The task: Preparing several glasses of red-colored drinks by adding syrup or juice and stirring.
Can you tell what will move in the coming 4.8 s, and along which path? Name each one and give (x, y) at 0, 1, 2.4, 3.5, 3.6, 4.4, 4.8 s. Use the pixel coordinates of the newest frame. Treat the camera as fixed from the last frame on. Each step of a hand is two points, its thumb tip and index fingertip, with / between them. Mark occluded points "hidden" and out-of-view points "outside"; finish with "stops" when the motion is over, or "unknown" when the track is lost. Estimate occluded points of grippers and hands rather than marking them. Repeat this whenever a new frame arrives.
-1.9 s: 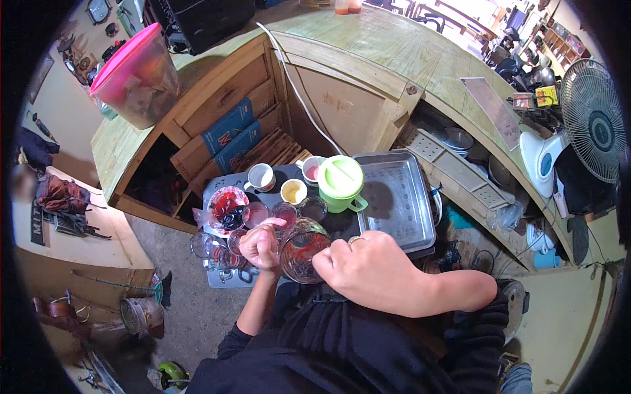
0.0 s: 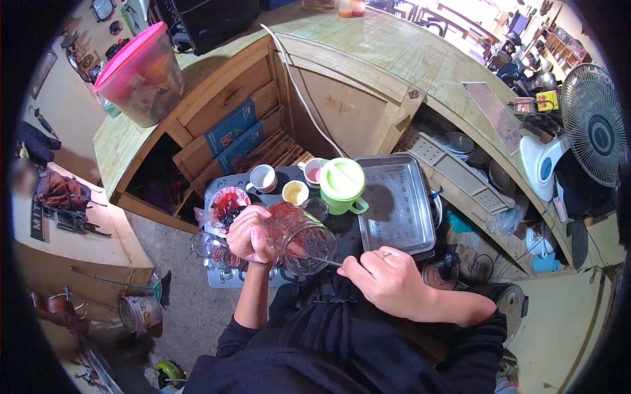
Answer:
metal spoon: (317, 259) (316, 252) (306, 248) (317, 246) (318, 248) (328, 243) (323, 231)
right hand: (352, 273)/(363, 275) (339, 278)/(335, 267) (336, 270)/(322, 257) (360, 278)/(338, 261) (361, 277)/(339, 261) (357, 261)/(365, 256) (338, 245)/(356, 253)

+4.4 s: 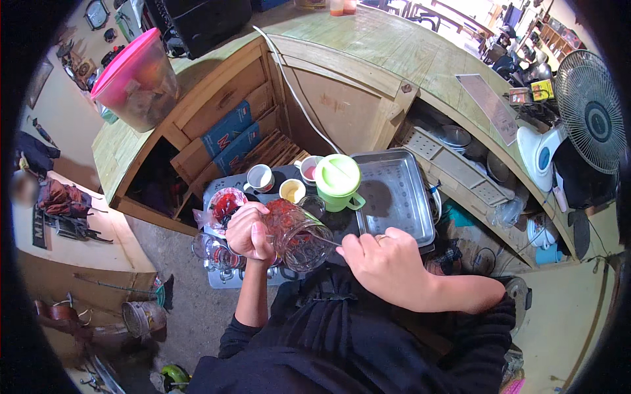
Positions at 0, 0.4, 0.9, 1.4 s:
metal spoon: (322, 238) (317, 227) (312, 225) hidden
right hand: (352, 256)/(360, 250) (332, 241)/(351, 248) (352, 252)/(348, 238) (326, 251)/(336, 251)

